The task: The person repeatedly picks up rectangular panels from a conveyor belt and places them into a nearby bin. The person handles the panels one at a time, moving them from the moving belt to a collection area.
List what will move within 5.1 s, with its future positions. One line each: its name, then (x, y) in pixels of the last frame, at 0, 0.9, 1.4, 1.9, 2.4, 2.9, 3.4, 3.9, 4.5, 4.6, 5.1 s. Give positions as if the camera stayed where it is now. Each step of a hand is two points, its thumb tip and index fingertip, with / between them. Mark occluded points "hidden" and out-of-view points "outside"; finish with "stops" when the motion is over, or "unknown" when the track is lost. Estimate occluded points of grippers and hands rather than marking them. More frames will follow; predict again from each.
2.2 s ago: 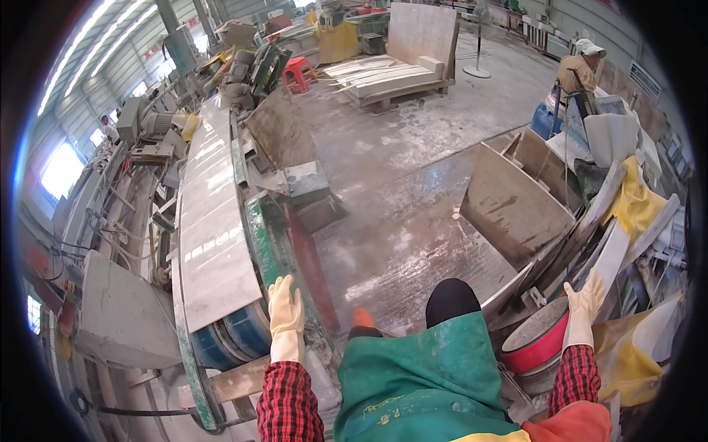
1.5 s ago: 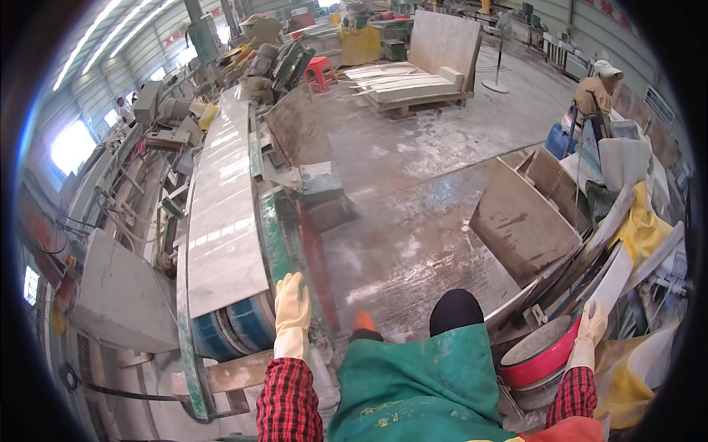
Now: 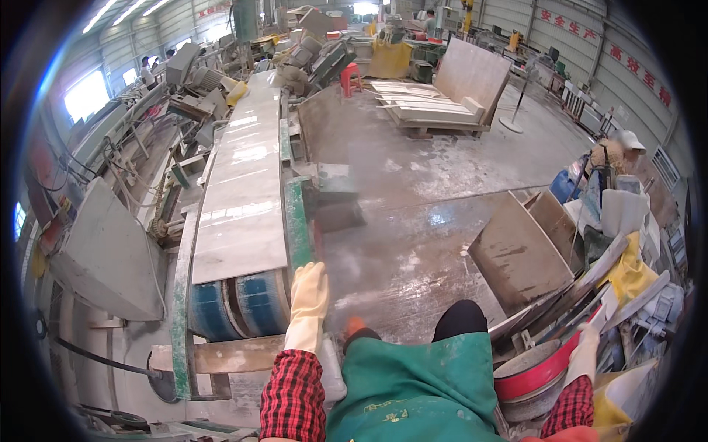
white rectangular stone panel: (596, 320) (395, 227) (238, 271) (232, 294) (233, 286) (233, 285) (237, 281) stops
left hand: (323, 277)/(320, 267) (389, 233)/(399, 235) (224, 282)/(230, 275) (222, 302)/(229, 296) (228, 293)/(229, 290) (229, 292)/(230, 288) (226, 289)/(234, 298) (224, 285)/(226, 299) (224, 284)/(228, 293) (221, 284)/(227, 294) (216, 286)/(223, 311)
right hand: (581, 325)/(586, 324) (429, 275)/(416, 226) (399, 243)/(392, 208) (536, 287)/(539, 272) (547, 303)/(551, 291) (541, 309)/(546, 296) (552, 315)/(555, 304) (581, 314)/(587, 307) (576, 318)/(584, 312) (574, 320)/(583, 313) (581, 323)/(593, 316)

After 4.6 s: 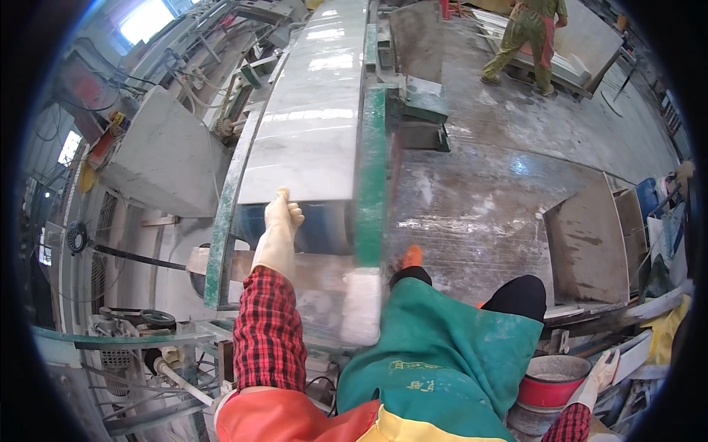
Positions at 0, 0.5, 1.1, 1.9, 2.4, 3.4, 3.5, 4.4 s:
white rectangular stone panel: (297, 183) (295, 183) (304, 165) stops
left hand: (282, 186)/(285, 197) (275, 187)/(278, 215) (386, 204)/(389, 186) (386, 204)/(390, 192) (385, 203)/(388, 196) (390, 201)/(391, 196) stops
right hand: (610, 352)/(619, 350) (613, 360)/(625, 361) (621, 359)/(624, 361) (617, 361)/(620, 362) (616, 361)/(618, 362) (609, 364)/(614, 364) (609, 365)/(613, 365) (604, 369)/(607, 369)

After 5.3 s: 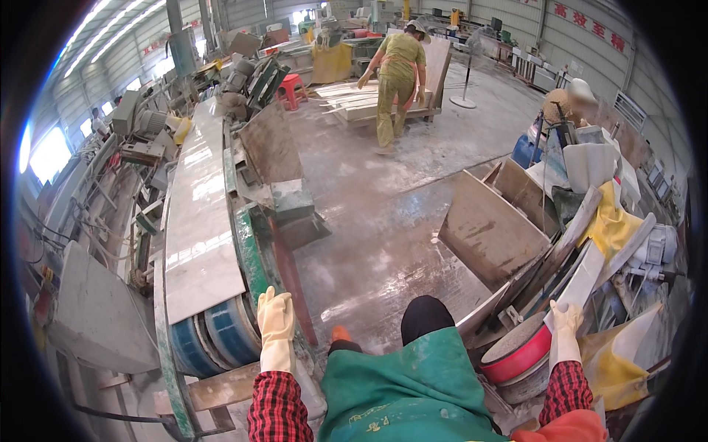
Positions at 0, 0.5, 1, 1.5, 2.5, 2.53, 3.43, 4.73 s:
white rectangular stone panel: (577, 285) (585, 288) (488, 229) (278, 276) (208, 317) (207, 317) (208, 312) (206, 300)
left hand: (287, 300)/(287, 296) (291, 300)/(290, 294) (353, 272)/(340, 259) (264, 289)/(273, 280) (205, 320)/(212, 318) (204, 320)/(211, 318) (202, 313)/(208, 312) (254, 300)/(252, 296)
right hand: (553, 309)/(569, 303) (587, 283)/(585, 289) (496, 271)/(496, 235) (340, 276)/(310, 256) (576, 299)/(584, 292) (576, 299)/(584, 292) (571, 309)/(579, 301) (570, 285)/(581, 279)

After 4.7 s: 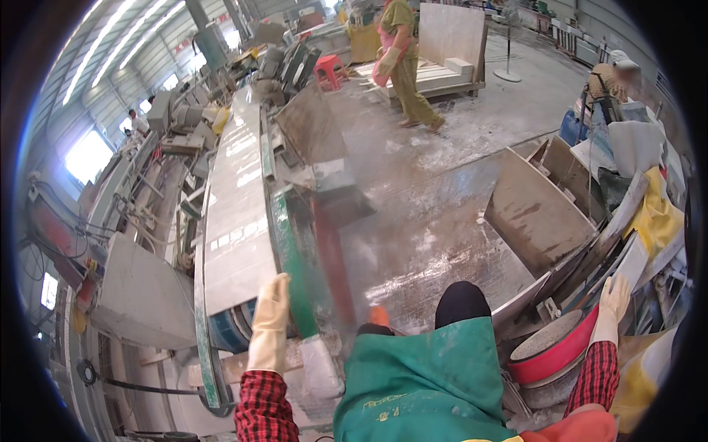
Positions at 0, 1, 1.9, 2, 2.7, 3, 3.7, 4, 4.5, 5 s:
white rectangular stone panel: (627, 271) (627, 271) (627, 271) (627, 271) (627, 271) (627, 271) (627, 271) (627, 271) (617, 271) (606, 272)
left hand: (283, 282)/(282, 278) (319, 284)/(319, 276) (323, 282)/(323, 277) (323, 281)/(324, 277) (325, 282)/(325, 277) (326, 282)/(326, 277) (326, 280)/(326, 277) (327, 281)/(327, 277) (328, 281)/(328, 277) (343, 265)/(343, 257)
right hand: (611, 281)/(622, 275) (614, 281)/(624, 275) (612, 283)/(622, 276) (612, 283)/(622, 276) (610, 282)/(619, 278) (607, 284)/(610, 282) (604, 290)/(613, 282) (599, 293)/(607, 283) (596, 292)/(602, 284) (595, 262)/(596, 245)

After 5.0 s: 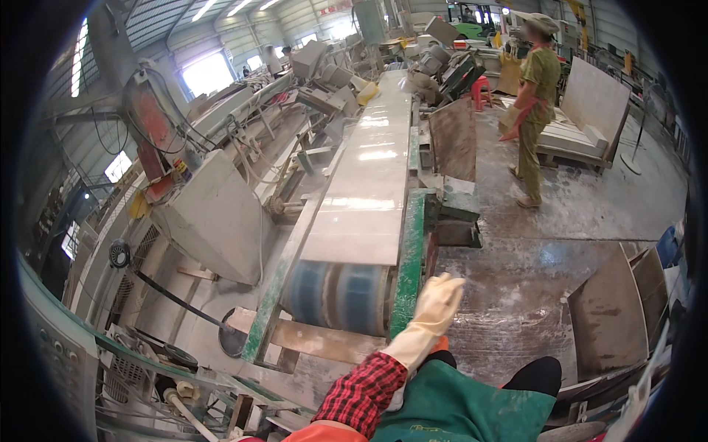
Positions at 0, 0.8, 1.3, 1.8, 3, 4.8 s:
white rectangular stone panel: (639, 398) (410, 254) (331, 282) (342, 272) (342, 269) (345, 257)
left hand: (462, 292)/(464, 283) (392, 262)/(400, 258) (321, 288)/(324, 283) (330, 277)/(337, 275) (329, 269)/(337, 268) (419, 288)/(418, 273)
right hand: (639, 384)/(646, 370) (505, 291)/(503, 253) (630, 390)/(642, 381) (620, 416)/(633, 407) (610, 420)/(625, 410) unknown

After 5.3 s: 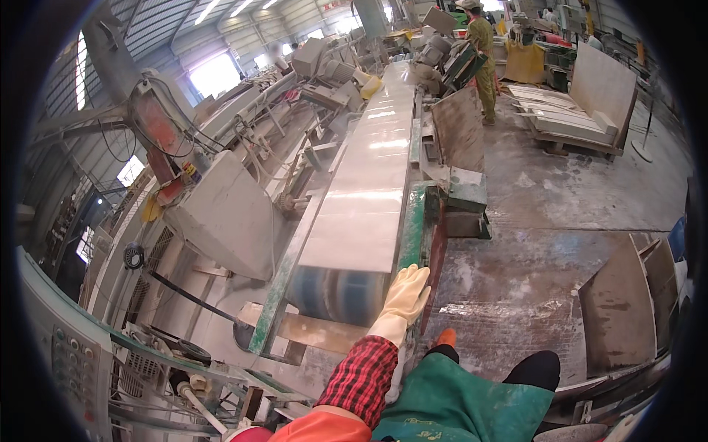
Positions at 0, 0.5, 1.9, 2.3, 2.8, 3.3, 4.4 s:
white rectangular stone panel: hidden hidden hidden (651, 381) (451, 262) (343, 264) (339, 268)
left hand: (427, 287)/(427, 270) (424, 288)/(421, 274) (428, 286)/(428, 275) (431, 281)/(428, 271) (462, 269)/(468, 259) (329, 268)/(337, 264) (331, 273)/(334, 273)

